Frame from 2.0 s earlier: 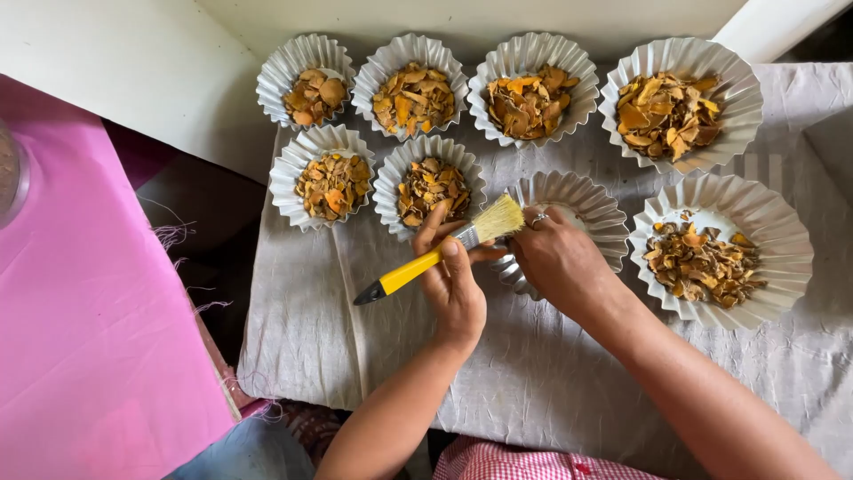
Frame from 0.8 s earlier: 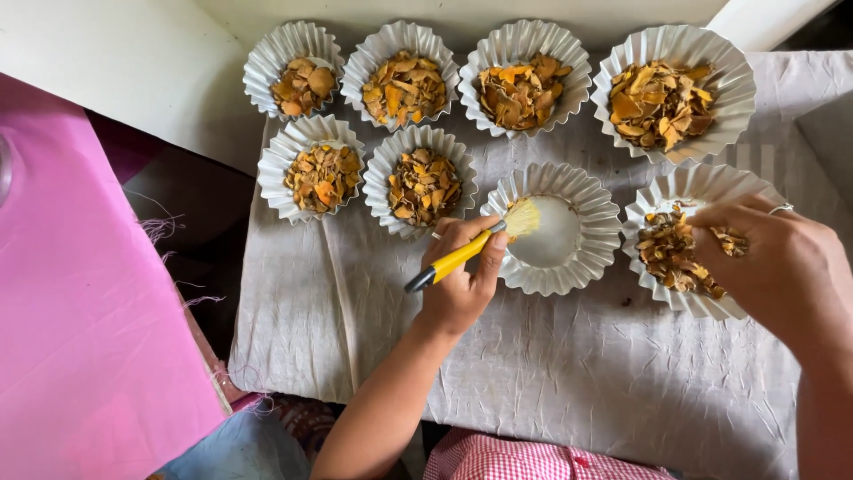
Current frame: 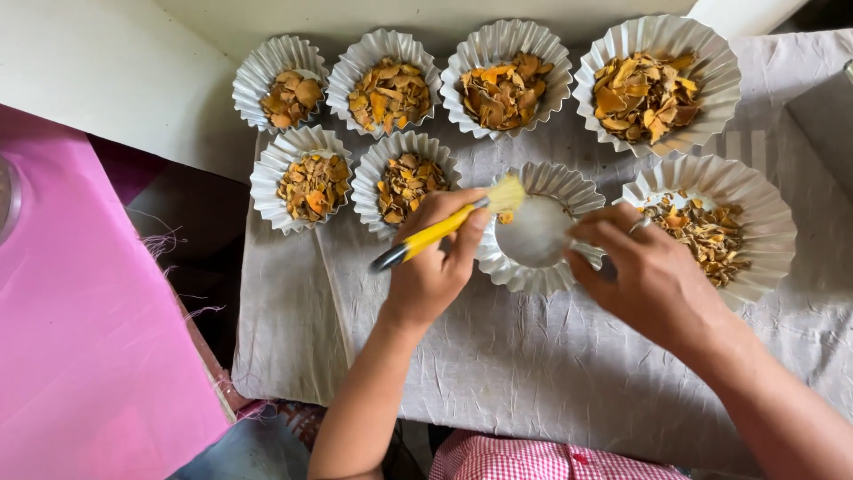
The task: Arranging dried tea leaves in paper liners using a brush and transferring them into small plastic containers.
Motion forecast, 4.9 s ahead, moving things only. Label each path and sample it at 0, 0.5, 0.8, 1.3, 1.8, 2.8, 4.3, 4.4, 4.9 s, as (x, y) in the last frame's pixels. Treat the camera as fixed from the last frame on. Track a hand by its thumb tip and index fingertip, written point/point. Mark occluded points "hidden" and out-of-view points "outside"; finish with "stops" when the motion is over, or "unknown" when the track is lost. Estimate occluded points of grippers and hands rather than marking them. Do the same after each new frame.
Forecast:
yellow-handled paintbrush: (450, 223) (441, 244) (436, 239) (426, 237) (418, 243) (518, 235) (431, 240) stops
left hand: (481, 219)/(483, 197) (448, 243)/(440, 197) (439, 236)/(430, 193) (430, 237)/(419, 195) (418, 242)/(409, 200) (525, 221)/(529, 193) (449, 235)/(448, 203) (452, 236)/(450, 202) (444, 236)/(439, 204)
right hand: (566, 260)/(566, 235) (505, 240)/(520, 208) (492, 224)/(516, 225) (486, 221)/(502, 190) (513, 206)/(514, 197) (566, 281)/(563, 251) (509, 244)/(515, 220) (492, 244)/(503, 221) (493, 234)/(503, 231)

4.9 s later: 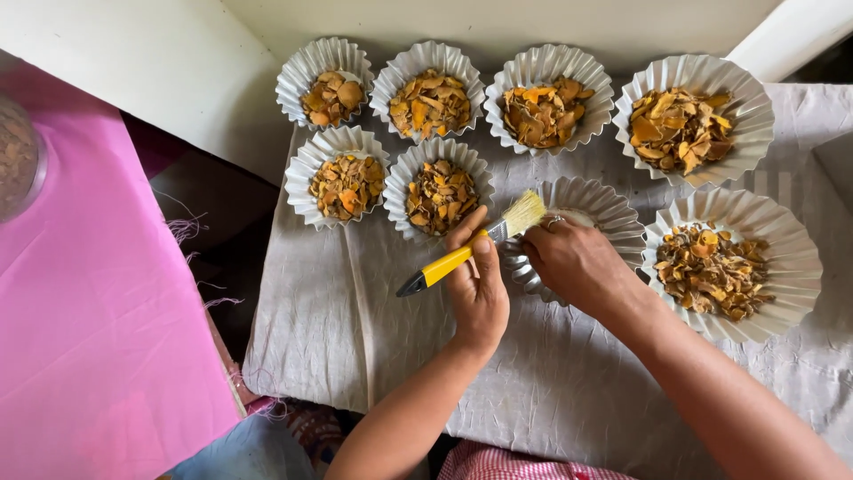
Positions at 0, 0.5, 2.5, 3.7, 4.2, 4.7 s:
yellow-handled paintbrush: (472, 247) (481, 251) (431, 162) stops
large fluted metal cup: (729, 264) (729, 264) (729, 264) (577, 249) (572, 238) (567, 237)
small clear plastic bag: hidden hidden hidden hidden outside (765, 343)
left hand: (486, 245)/(481, 213) (496, 248)/(501, 223) (402, 159)/(438, 133) (584, 325)/(575, 284) (585, 327)/(583, 277) (733, 413)/(747, 257)
right hand: (524, 249)/(533, 247) (574, 216)/(574, 213) outside unknown

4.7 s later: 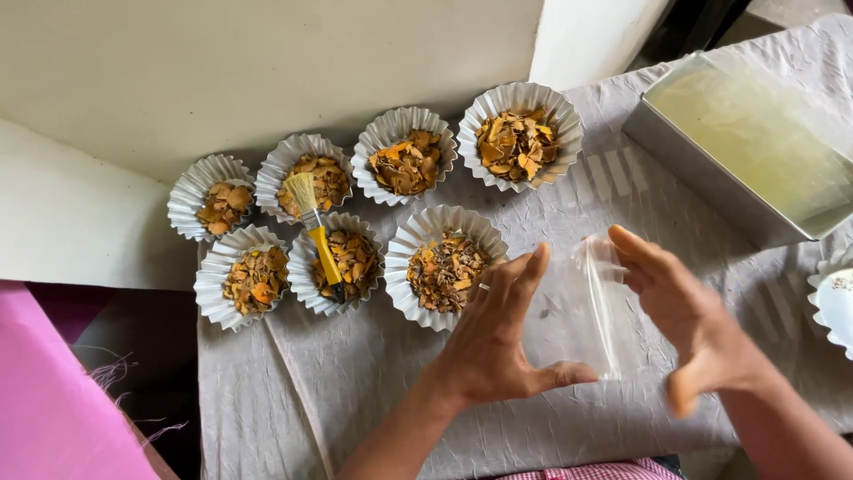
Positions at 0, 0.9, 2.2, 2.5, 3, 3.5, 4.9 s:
small clear plastic bag: (584, 313) (564, 283) (525, 270) (516, 251) (508, 256) (509, 253) (537, 242)
left hand: (589, 380)/(540, 250) (529, 321)/(543, 302) (431, 278)/(434, 254) (434, 303)/(454, 256) (436, 286)/(455, 272) (447, 287)/(448, 258) (460, 283)/(446, 236)
right hand: (691, 413)/(621, 236) (526, 339)/(538, 266) (524, 311)/(518, 226) (516, 292)/(504, 208) (513, 308)/(495, 225) (514, 305)/(494, 226) (527, 281)/(528, 200)

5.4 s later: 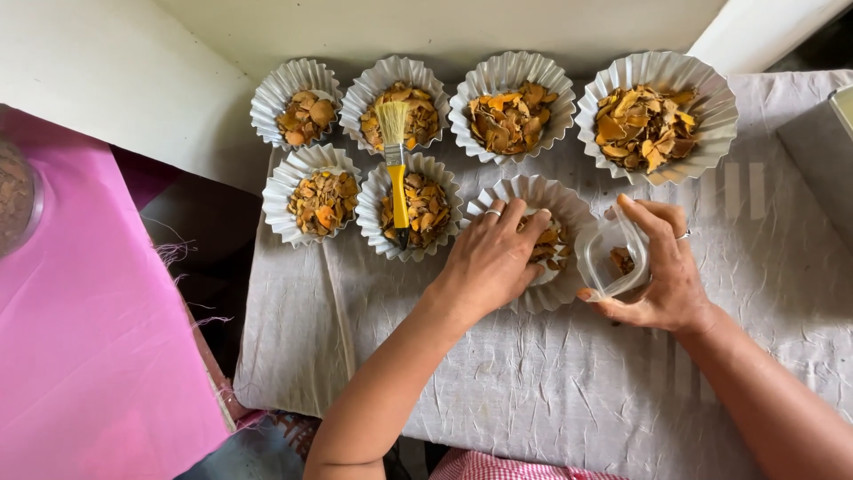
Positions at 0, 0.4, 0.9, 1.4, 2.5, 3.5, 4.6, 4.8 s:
small clear plastic bag: (614, 255) (632, 245) (605, 246) (615, 243) (601, 246) (592, 246) (672, 239) (649, 253)
left hand: (535, 273)/(544, 214) (504, 247)/(538, 227) (553, 271)/(557, 238) (575, 252)/(586, 233) (524, 259)/(537, 250) (583, 255)/(580, 215) (544, 288)/(547, 248) (515, 275)/(542, 260)
right hand: (587, 303)/(628, 203) (613, 298)/(649, 190) (582, 300)/(616, 202) (590, 294)/(646, 185) (586, 299)/(610, 196) (576, 300)/(602, 199) (628, 294)/(676, 190) (612, 306)/(662, 202)

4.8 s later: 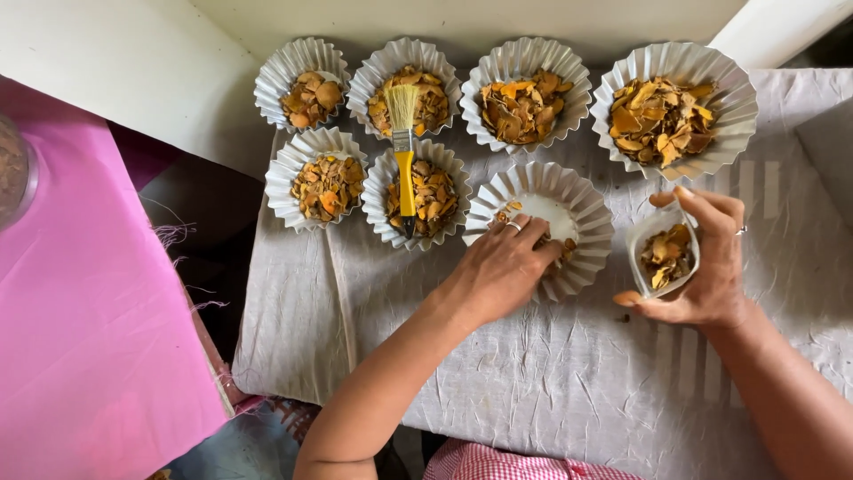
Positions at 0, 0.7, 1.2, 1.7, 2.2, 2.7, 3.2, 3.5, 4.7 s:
small clear plastic bag: (664, 249) (626, 247) (625, 247) (620, 249) (616, 251) (612, 249) (622, 254) (650, 249) (710, 233)
left hand: (523, 268)/(551, 253) (500, 249)/(532, 202) (526, 279)/(548, 265) (527, 257)/(540, 253) (537, 268)/(549, 254) (574, 228)/(578, 213) (603, 270)/(651, 234) (557, 240)/(574, 216) (475, 301)/(498, 283)
right hand: (623, 302)/(680, 197) (607, 300)/(626, 194) (607, 298)/(629, 194) (603, 301)/(625, 196) (599, 304)/(621, 200) (589, 297)/(622, 193) (587, 297)/(624, 193) (617, 298)/(664, 196) (666, 287)/(738, 179)

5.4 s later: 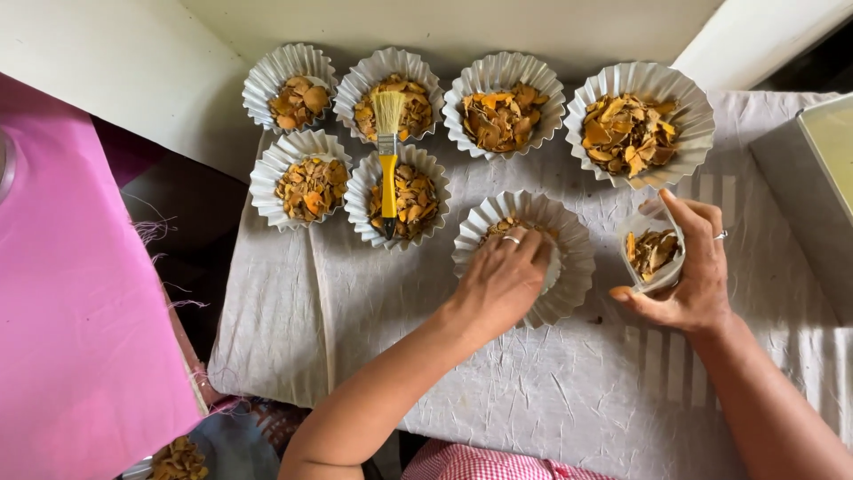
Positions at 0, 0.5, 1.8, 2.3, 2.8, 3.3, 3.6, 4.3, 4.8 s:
small clear plastic bag: (653, 248) (637, 257) (604, 259) (603, 240) (610, 249) (602, 243) (610, 241) (615, 235) (616, 236)
left hand: (538, 271)/(537, 261) (500, 265)/(504, 226) (540, 244)/(540, 226) (534, 242)/(540, 234) (625, 283)/(605, 230) (559, 246)/(591, 246) (497, 271)/(530, 247) (537, 249)/(549, 214) (556, 248)/(558, 247)
right hand: (616, 295)/(667, 197) (609, 306)/(651, 205) (579, 311)/(619, 205) (580, 289)/(620, 188) (570, 297)/(606, 193) (576, 295)/(614, 189) (588, 288)/(624, 191) (587, 279)/(628, 187) (581, 281)/(630, 184)

